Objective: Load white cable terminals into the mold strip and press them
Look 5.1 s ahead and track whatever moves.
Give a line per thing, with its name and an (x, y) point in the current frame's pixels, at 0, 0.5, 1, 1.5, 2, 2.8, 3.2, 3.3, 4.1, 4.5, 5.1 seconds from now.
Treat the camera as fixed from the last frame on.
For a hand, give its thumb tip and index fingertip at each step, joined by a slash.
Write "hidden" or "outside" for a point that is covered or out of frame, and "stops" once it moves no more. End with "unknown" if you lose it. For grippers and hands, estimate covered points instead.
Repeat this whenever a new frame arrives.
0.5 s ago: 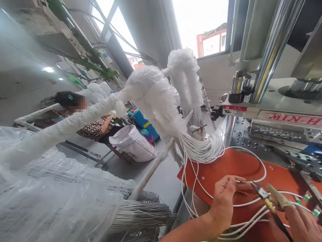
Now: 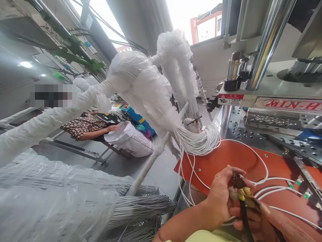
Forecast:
yellow and black cutting pliers: (242, 196) (241, 192) (255, 191) (257, 190) (253, 194) (254, 192) stops
white cable with green terminal: (261, 159) (259, 151) (265, 155) (265, 152) (262, 151) (260, 150) (260, 148) (260, 147) (263, 149) (264, 149) (267, 152)
left hand: (229, 166)/(244, 174) (230, 164)/(239, 163) (236, 170)/(239, 167) (243, 177)/(240, 170) (239, 179)/(237, 169) (238, 174)/(237, 166) (239, 177)/(238, 166) (239, 177)/(238, 166) (239, 184)/(242, 171) (238, 182)/(241, 168) (240, 185)/(241, 169)
right hand: (254, 202)/(237, 202) (242, 211)/(248, 182) (260, 208)/(260, 189) (261, 208)/(262, 186) (262, 216)/(254, 209) (256, 209)/(255, 183) (256, 206)/(260, 180) (255, 206)/(259, 180) (255, 206)/(262, 183) (259, 207)/(265, 183) (255, 204)/(261, 182)

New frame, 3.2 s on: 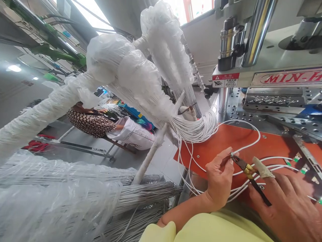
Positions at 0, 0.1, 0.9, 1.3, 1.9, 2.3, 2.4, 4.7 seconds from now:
yellow and black cutting pliers: (250, 172) (250, 172) (252, 173) (253, 174) (251, 172) (250, 173) (250, 173) (266, 179)
white cable with green terminal: (257, 129) (256, 129) (259, 130) (261, 130) (263, 132) (262, 132) (262, 132) (258, 140)
left hand: (235, 160)/(234, 150) (234, 160)/(234, 149) (235, 166)/(238, 153) (234, 164)/(237, 151) (236, 167)/(237, 152) (232, 162)/(234, 148) (232, 162)/(235, 150) (241, 166)/(243, 168)
right hand: (251, 185)/(255, 161) (250, 185)/(255, 161) (250, 185)/(258, 164) (254, 186)/(260, 164) (250, 184)/(256, 162) (250, 182)/(258, 163) (250, 182)/(258, 162) (284, 190)/(274, 168)

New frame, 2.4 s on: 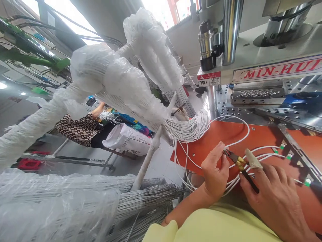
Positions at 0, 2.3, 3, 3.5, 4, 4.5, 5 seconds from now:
yellow and black cutting pliers: (241, 165) (255, 169) (255, 173) (254, 167) (252, 161) (258, 176) (260, 178)
white cable with green terminal: (247, 124) (245, 132) (247, 133) (245, 133) (245, 132) (245, 139) (235, 134)
left hand: (224, 156)/(225, 144) (231, 159)/(234, 161) (232, 166)/(235, 166) (235, 167)/(234, 167) (232, 153)/(231, 155) (239, 173)/(226, 183) (198, 151)/(204, 170)
right hand: (241, 173)/(247, 154) (271, 177)/(260, 158) (273, 180)/(262, 166) unknown

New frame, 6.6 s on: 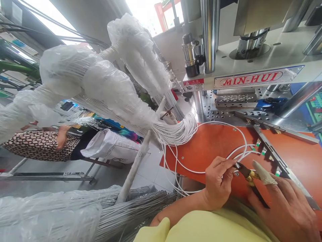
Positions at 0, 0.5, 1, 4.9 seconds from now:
white cable with green terminal: (241, 133) (239, 132) (240, 132) (240, 117)
left hand: (235, 170)/(240, 163) (231, 166)/(237, 161) (231, 165)/(237, 160) (252, 138)/(250, 135)
right hand: (250, 185)/(255, 166) (246, 183)/(255, 166) (245, 181)/(254, 165) (284, 181)/(285, 159)

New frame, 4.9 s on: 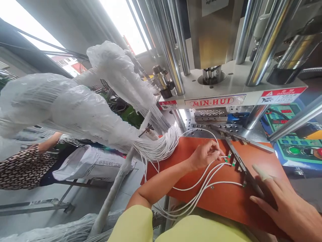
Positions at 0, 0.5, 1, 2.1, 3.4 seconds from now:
long metal mold strip: (245, 169) (248, 165) (244, 174) (241, 172) (227, 141)
white cable with green terminal: (211, 134) (196, 133) (197, 138) (203, 144) (191, 173)
white cable with green terminal: (201, 179) (197, 175) (210, 163) (218, 161) (200, 179)
white cable with green terminal: (208, 179) (207, 183) (192, 204) (205, 205) (210, 182)
white cable with green terminal: (219, 182) (221, 189) (215, 188) (198, 212) (206, 183)
left hand: (221, 154)/(220, 151) (211, 152)/(211, 146) (226, 170)/(228, 169) (231, 178)/(227, 176) (224, 150)/(225, 136)
right hand: (253, 193)/(253, 171) (260, 184)/(253, 176) (249, 179)/(245, 168) (242, 178)/(237, 167) (228, 151)/(224, 139)

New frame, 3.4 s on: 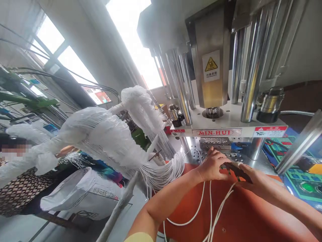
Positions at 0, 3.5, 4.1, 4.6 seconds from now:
long metal mold strip: (233, 169) (217, 141) (209, 141) (213, 141)
white cable with green terminal: (200, 205) (196, 182) stops
white cable with green terminal: (211, 205) (211, 175) (211, 176) (211, 179)
white cable with green terminal: (220, 209) (205, 180) stops
white cable with green terminal: (217, 218) (216, 203) stops
left hand: (232, 179)/(231, 163) (200, 141)/(202, 142) (204, 149)/(204, 143) (204, 146)/(205, 146)
right hand: (236, 180)/(231, 166) (224, 136)/(222, 132) (216, 144)/(206, 142) unknown

